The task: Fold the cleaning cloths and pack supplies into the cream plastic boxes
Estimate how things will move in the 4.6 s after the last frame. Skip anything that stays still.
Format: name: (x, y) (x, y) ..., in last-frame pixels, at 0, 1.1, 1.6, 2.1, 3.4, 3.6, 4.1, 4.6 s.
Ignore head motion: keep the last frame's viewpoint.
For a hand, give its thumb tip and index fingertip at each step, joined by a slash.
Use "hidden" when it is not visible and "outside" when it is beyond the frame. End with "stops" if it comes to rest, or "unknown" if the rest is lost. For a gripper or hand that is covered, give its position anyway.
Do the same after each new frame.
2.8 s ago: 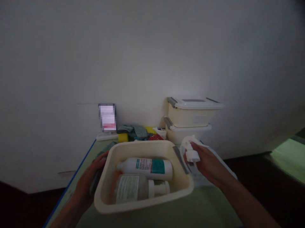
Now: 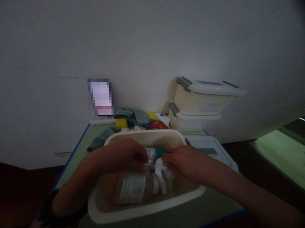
white spray trigger head with tube: (163, 174) (161, 179) (198, 154) hidden (170, 167) (173, 162) (170, 168) (166, 168)
left hand: (144, 173)/(147, 168) (138, 184)/(144, 173) (134, 186)/(142, 172) (145, 168)/(147, 154) (138, 144)/(138, 148) (138, 139)/(137, 144) (141, 146)/(145, 144) (144, 149)/(148, 155)
right hand: (169, 163)/(169, 168) (172, 175)/(165, 168) (205, 152)/(190, 146) unknown

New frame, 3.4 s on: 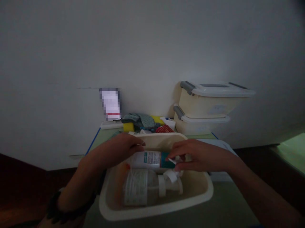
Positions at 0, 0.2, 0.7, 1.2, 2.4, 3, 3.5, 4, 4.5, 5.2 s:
white spray trigger head with tube: (175, 171) (179, 166) (176, 172) (172, 172) (166, 172) (167, 176) (162, 180) (162, 182) (163, 180) (167, 180)
left hand: (144, 148)/(145, 151) (144, 143)/(143, 147) (147, 150)/(150, 147) (150, 152)/(154, 158) (141, 158)/(143, 164) (145, 157)/(141, 169) unknown
right hand: (174, 170)/(168, 164) (181, 167)/(176, 166) (181, 177)/(179, 182) (174, 168)/(176, 175) (168, 176)/(165, 175) (170, 180)/(165, 179) (167, 184)/(163, 184) (164, 187)/(160, 181) (173, 182)/(159, 180) (173, 185)/(163, 181)

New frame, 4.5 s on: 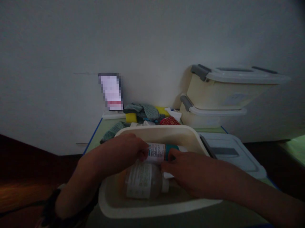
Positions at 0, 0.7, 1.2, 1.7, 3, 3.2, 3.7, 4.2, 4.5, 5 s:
white spray trigger head with tube: (168, 174) (173, 175) (178, 172) (180, 178) (176, 170) (177, 172) stops
left hand: (139, 154)/(141, 163) (144, 146)/(147, 148) (151, 143)/(155, 147) (135, 143)/(137, 141) (125, 138)/(125, 146) (126, 140)/(125, 148) (139, 157)/(133, 161) (135, 152)/(134, 154) (137, 151)/(137, 153) (153, 176)/(164, 174)
right hand: (178, 177)/(163, 173) (178, 180)/(167, 174) (180, 179)/(169, 174) unknown

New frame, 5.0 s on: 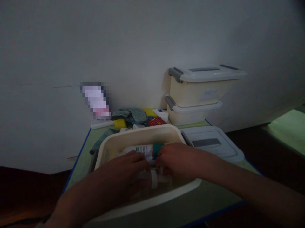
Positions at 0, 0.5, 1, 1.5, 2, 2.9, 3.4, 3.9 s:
white box lid with grey handle: (210, 143) (210, 143) (210, 143) (210, 143) (210, 143) (210, 143) (209, 147) (221, 138)
right hand: (164, 169)/(165, 172) (161, 170)/(148, 167) (162, 173)/(154, 171) (161, 174)/(155, 170) (168, 155)/(159, 155) (195, 136)/(192, 134) (206, 149)/(196, 143) (224, 137)/(216, 131)

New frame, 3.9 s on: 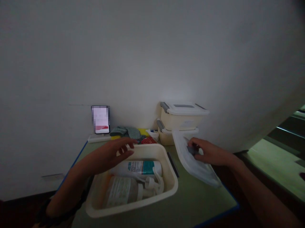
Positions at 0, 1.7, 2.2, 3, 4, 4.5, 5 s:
white box lid with grey handle: (194, 157) (132, 121) (131, 123) (137, 130) (140, 141) (138, 171) (136, 170)
left hand: (132, 151)/(137, 145) (104, 126)/(105, 125) (101, 128)/(106, 136) (100, 133)/(117, 137) (97, 151)/(115, 147) (112, 149)/(117, 147) (118, 149)/(118, 154)

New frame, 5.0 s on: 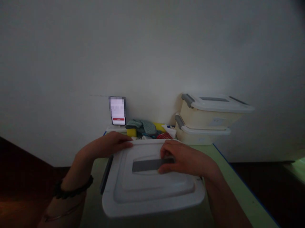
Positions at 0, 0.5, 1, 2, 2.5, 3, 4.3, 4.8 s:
white box lid with grey handle: (153, 172) (154, 171) (153, 172) (155, 171) (153, 167) (150, 134) (144, 157) (146, 158)
left hand: (134, 144)/(134, 149) (133, 143)/(133, 147) (134, 143)/(135, 146) (133, 144)/(126, 154) (130, 141)/(132, 142) (123, 125)/(123, 121) (116, 140)/(122, 133) (112, 139)/(118, 136)
right hand: (159, 173)/(163, 160) (175, 151)/(169, 141) (154, 183)/(164, 163) (168, 149)/(168, 142) (182, 142)/(177, 140) (178, 119)/(174, 124) unknown

